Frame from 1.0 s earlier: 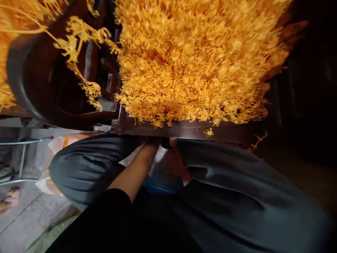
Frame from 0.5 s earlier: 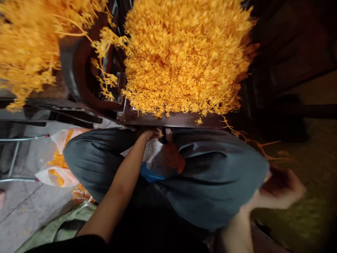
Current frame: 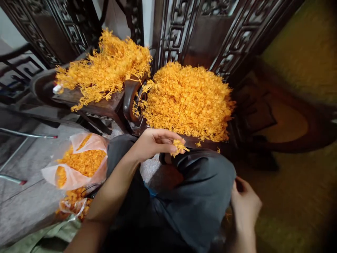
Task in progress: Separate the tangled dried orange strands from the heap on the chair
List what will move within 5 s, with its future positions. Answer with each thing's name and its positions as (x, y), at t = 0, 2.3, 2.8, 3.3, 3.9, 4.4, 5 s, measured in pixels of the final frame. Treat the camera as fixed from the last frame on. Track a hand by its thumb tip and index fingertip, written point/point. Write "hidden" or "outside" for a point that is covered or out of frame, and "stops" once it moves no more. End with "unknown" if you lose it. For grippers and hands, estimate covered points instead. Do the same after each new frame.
branched orange strand: (143, 90) (143, 90) (143, 90) (136, 87) (136, 91) (237, 129) (212, 126)
right hand: (231, 178)/(231, 176) (189, 164)/(190, 157) (175, 154)/(175, 147) (135, 78)/(138, 74) (140, 85)/(139, 87) (268, 94)/(266, 93) (233, 105)/(229, 99)

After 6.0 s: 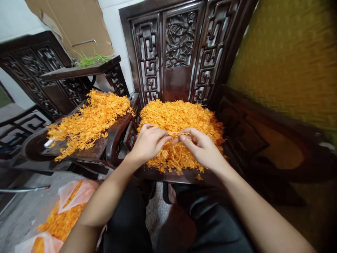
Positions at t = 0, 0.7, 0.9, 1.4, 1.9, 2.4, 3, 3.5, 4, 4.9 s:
branched orange strand: (175, 143) (176, 146) (173, 146) (175, 149) (170, 155) (172, 155) (179, 151) (187, 165) (176, 155) (166, 138)
left hand: (172, 138)/(168, 139) (172, 140)/(175, 131) (176, 140)/(173, 119) (167, 138)/(172, 135) (159, 154)/(162, 146) (162, 147)/(165, 135) (157, 136)/(153, 131) (175, 160)/(179, 143) (167, 154)/(169, 133) (164, 139)/(159, 145)
right hand: (179, 136)/(176, 138) (179, 152)/(175, 133) (173, 140)/(168, 142) (164, 138)/(169, 150) (173, 153)/(172, 156) (162, 151)/(161, 147) (168, 152)/(167, 152) (178, 162)/(179, 163) (170, 149)/(170, 149) (164, 129)/(168, 124)

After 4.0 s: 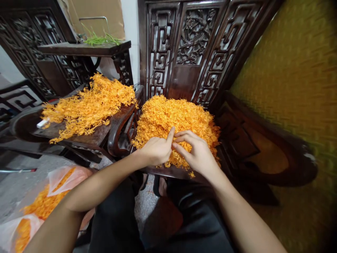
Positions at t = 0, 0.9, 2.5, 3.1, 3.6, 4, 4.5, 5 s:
branched orange strand: (175, 150) (167, 133) (173, 135) (179, 135) (169, 135) (172, 138) (170, 138) (168, 138)
left hand: (169, 148)/(172, 129) (167, 133)/(162, 139) (162, 139)/(158, 146) (176, 141)/(170, 146) (162, 142)/(155, 142) (163, 145)/(158, 146) unknown
right hand: (175, 143)/(174, 143) (170, 123)/(174, 119) (190, 118)/(189, 120) (186, 114)/(186, 123) (187, 114)/(188, 116) (206, 111)/(204, 115) (185, 122)/(190, 126) (200, 123)/(201, 118)

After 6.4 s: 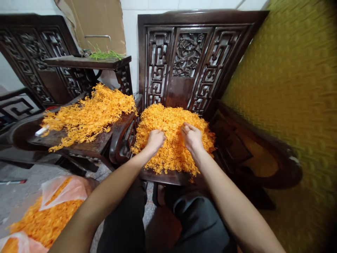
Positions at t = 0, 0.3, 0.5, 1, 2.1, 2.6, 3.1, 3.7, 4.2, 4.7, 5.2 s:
branched orange strand: (171, 136) (172, 134) (174, 132) (160, 135) (174, 135) (166, 139) (169, 132) (168, 139) (167, 137) (170, 137) (161, 137)
right hand: (184, 120)/(183, 122) (176, 124)/(177, 126) (181, 119)/(180, 128) (187, 123)/(189, 121) (171, 120)/(180, 131) (189, 120)/(189, 125) unknown

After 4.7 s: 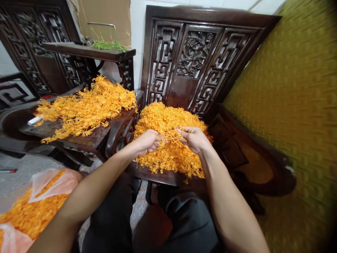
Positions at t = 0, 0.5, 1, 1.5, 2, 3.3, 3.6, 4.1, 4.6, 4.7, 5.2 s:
branched orange strand: (170, 137) (161, 136) (173, 137) (146, 106) (170, 130) (172, 148) (172, 147) (163, 140) (159, 138) (162, 137) (162, 141)
left hand: (167, 138)/(164, 141) (157, 135)/(154, 138) (179, 131)/(172, 138) (160, 119)/(160, 126) (175, 126)/(167, 137) (177, 149)/(180, 148) (175, 135)/(166, 140) (170, 135)/(160, 143) (167, 143)/(156, 146) (171, 144)/(160, 147) (169, 151)/(157, 152)
right hand: (173, 131)/(175, 132) (190, 132)/(188, 131) (178, 133)/(179, 132) (188, 128)/(195, 129) (182, 130)/(180, 127) (199, 160)/(197, 150) (180, 148)/(180, 151) (165, 139)/(164, 140) (175, 139)/(175, 140) (168, 134)/(168, 135) (195, 127)/(198, 129)

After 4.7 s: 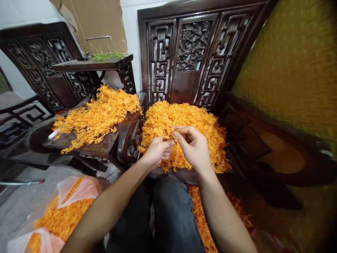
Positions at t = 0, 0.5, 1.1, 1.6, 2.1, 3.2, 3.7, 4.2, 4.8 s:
branched orange strand: (170, 136) (171, 139) (181, 156) (183, 161) (179, 154) (178, 152) (275, 232) hidden hidden
left hand: (180, 141)/(169, 145) (179, 149)/(167, 151) (172, 159)/(165, 160) (174, 168)/(169, 172) (176, 158)/(165, 159) (176, 155)/(178, 145) (231, 225)/(235, 210) (218, 237)/(219, 228) (173, 169)/(169, 144)
right hand: (175, 132)/(176, 132) (203, 121)/(207, 123) (181, 129)/(177, 122) (193, 126)/(195, 130) (188, 121)/(191, 116) (197, 118)/(200, 109) (258, 219)/(243, 206) (237, 241)/(242, 231) (182, 170)/(195, 152)

